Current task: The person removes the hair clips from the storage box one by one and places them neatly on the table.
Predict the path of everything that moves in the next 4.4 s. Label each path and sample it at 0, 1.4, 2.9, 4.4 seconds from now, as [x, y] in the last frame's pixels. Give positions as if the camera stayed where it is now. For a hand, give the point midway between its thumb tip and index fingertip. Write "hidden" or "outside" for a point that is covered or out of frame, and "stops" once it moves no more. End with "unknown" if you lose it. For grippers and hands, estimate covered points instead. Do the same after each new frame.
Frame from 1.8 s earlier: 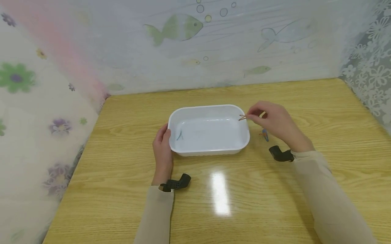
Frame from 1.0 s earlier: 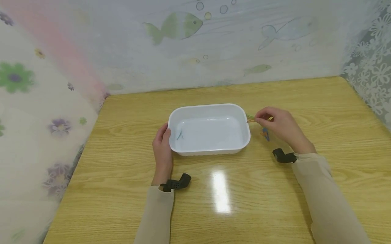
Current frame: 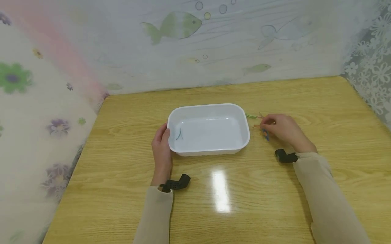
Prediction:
right hand: [259, 126] [261, 122] [253, 114] [217, 118]

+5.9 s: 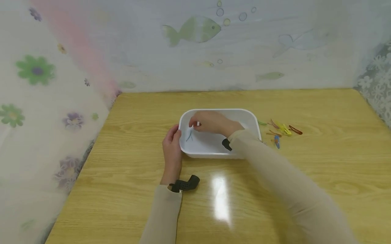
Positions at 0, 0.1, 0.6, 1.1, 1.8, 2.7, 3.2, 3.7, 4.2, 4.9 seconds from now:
teal hair clip: [189, 136] [189, 136] [189, 136] [191, 137] [190, 136] [208, 126] [211, 124] [219, 125] [231, 126] [256, 116]
right hand: [191, 128] [190, 129] [189, 132] [191, 135] [193, 133] [209, 126] [213, 122] [221, 124] [235, 125] [262, 115]

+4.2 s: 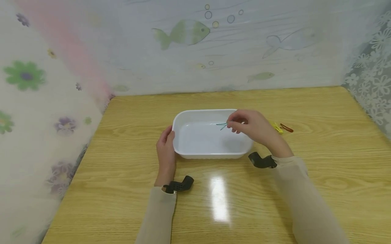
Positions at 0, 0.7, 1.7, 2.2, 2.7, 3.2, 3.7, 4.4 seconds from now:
teal hair clip: [222, 125] [247, 115] [269, 116] [276, 117] [282, 118] [279, 122] stops
right hand: [226, 125] [252, 114] [273, 115] [280, 117] [285, 118] [282, 120] stops

